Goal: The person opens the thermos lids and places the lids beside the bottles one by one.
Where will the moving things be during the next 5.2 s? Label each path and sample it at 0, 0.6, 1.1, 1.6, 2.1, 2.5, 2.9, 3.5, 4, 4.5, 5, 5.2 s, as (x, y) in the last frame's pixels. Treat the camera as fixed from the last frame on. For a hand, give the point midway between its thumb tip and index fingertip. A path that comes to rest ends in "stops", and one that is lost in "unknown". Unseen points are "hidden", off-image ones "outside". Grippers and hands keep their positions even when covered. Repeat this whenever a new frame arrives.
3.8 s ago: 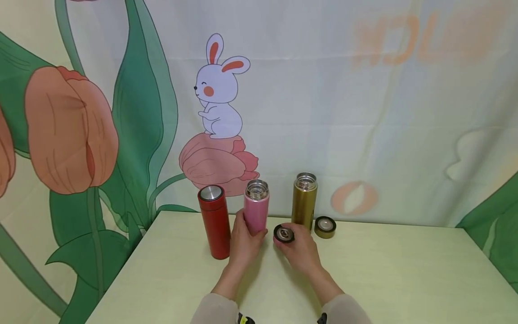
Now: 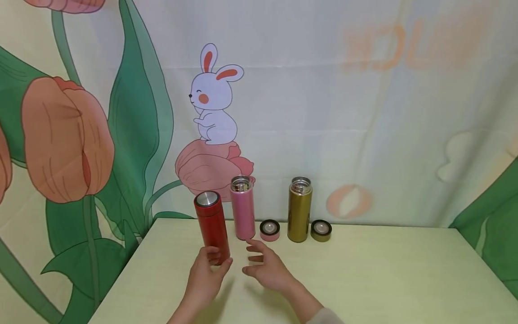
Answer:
red thermos bottle: (215, 235) (215, 235) (214, 235) (216, 237) (226, 240) (237, 246) (250, 252) (275, 261) (293, 270) (298, 273) stops
red thermos lid with steel top: (207, 202) (207, 202) (207, 202) (209, 202) (219, 205) (232, 210) (246, 214) (275, 224) (294, 234) (300, 238) stops
left hand: (222, 242) (209, 229) (215, 225) (216, 225) (225, 229) (235, 234) (247, 239) (269, 247) (285, 255) (292, 258) stops
right hand: (240, 243) (226, 240) (223, 240) (226, 239) (232, 237) (239, 238) (250, 244) (272, 253) (287, 260) (291, 264) stops

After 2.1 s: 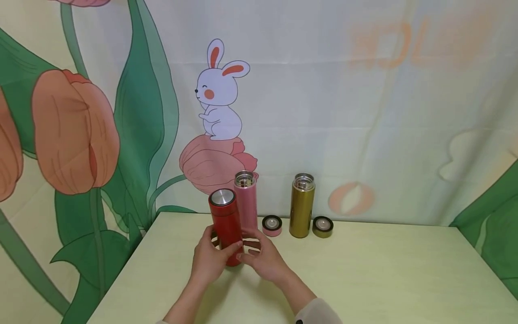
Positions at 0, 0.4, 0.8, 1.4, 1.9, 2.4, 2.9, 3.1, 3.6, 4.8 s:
red thermos bottle: (229, 235) (240, 240) (253, 247) (277, 256) (295, 264) (300, 267) stops
red thermos lid with steel top: (223, 200) (235, 205) (250, 210) (277, 219) (297, 230) (302, 234) stops
left hand: (228, 224) (238, 229) (250, 234) (272, 242) (288, 250) (294, 253) (295, 254) stops
right hand: (235, 232) (242, 233) (253, 239) (274, 248) (289, 255) (293, 259) (294, 259) (294, 259) (294, 260) (301, 238)

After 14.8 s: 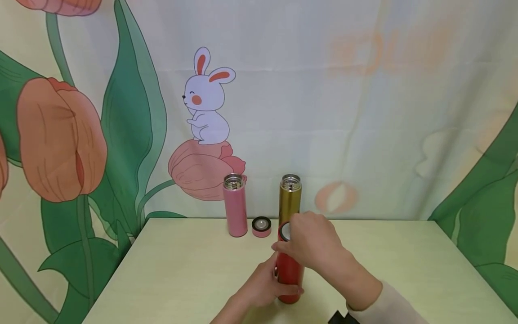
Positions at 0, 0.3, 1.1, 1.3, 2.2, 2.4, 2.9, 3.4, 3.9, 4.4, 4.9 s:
right hand: (276, 237) (278, 237) (278, 231) (278, 231) (280, 235) (281, 236) (280, 235) (274, 229) (275, 225) (277, 232) (277, 232)

